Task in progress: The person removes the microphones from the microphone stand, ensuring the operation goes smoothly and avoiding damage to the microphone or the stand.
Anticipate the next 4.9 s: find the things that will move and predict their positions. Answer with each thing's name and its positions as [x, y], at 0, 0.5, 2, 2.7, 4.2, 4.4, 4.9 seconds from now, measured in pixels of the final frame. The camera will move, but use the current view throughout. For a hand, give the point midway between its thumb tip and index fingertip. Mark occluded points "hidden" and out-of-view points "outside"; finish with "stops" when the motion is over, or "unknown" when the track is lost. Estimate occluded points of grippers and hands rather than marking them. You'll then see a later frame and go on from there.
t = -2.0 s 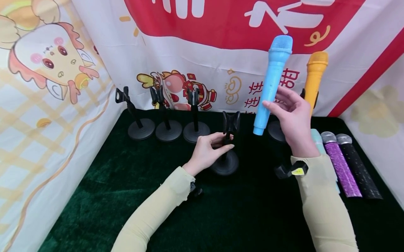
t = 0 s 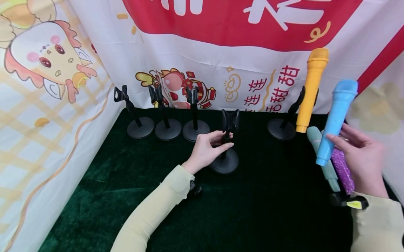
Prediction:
blue microphone: [336, 122] [313, 150] [311, 162] stops
right hand: [331, 129] [313, 151] [295, 140] [250, 129] [224, 126] stops

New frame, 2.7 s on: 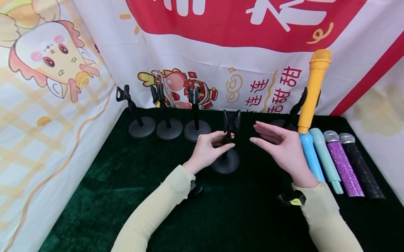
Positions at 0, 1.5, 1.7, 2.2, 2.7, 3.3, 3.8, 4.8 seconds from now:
right hand: [252, 130] [226, 126] [225, 126] [226, 128] [226, 129] [225, 131] [225, 133] [243, 131]

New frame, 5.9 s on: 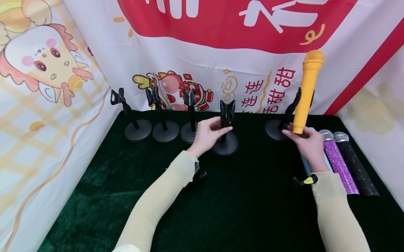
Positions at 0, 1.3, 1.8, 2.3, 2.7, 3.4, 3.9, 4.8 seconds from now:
yellow microphone: [307, 91] [307, 91] [304, 94] [302, 98] [292, 106] [254, 123] [236, 131] [237, 132]
black microphone stand: [226, 128] [224, 114] stops
black microphone stand: [285, 118] [284, 118] [282, 121] [278, 123] [270, 133] [237, 153] [224, 155] [225, 156]
left hand: [227, 123] [224, 108] [224, 109] [218, 112] [215, 119] [220, 138] [218, 141] [227, 141]
right hand: [284, 127] [285, 104] unknown

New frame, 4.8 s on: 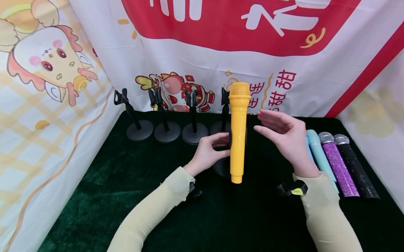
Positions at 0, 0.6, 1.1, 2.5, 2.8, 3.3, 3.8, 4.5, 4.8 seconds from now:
yellow microphone: [238, 132] [239, 132] [238, 132] [239, 116] [239, 116] [239, 116] [239, 116] [239, 111] [240, 107]
right hand: [256, 119] [245, 116] [233, 119] [235, 104] [233, 111] [236, 118] [236, 120] [236, 113] [235, 109]

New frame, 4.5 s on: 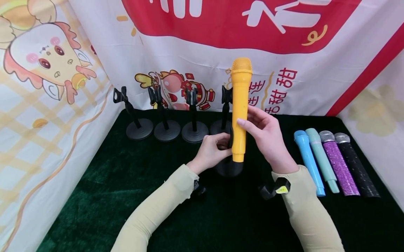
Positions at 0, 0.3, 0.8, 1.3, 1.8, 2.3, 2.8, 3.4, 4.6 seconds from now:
yellow microphone: [240, 110] [240, 105] [241, 100] [241, 98] [241, 95] [242, 91] [242, 88] [243, 83] [271, 85]
right hand: [236, 112] [236, 108] [237, 103] [237, 100] [237, 98] [237, 94] [238, 90] [239, 86] [263, 88]

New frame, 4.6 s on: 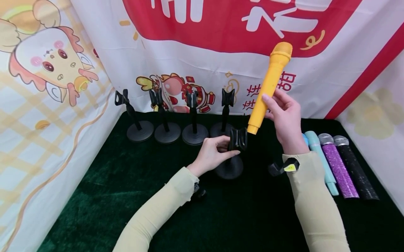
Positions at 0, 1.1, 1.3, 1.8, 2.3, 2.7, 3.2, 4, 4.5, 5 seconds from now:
yellow microphone: [270, 87] [276, 113] [277, 117] [279, 129] [284, 136] [286, 142] [289, 152] [290, 161] stops
right hand: [262, 91] [269, 115] [270, 120] [275, 130] [281, 137] [285, 142] [286, 150] [286, 157] [286, 157] [288, 151]

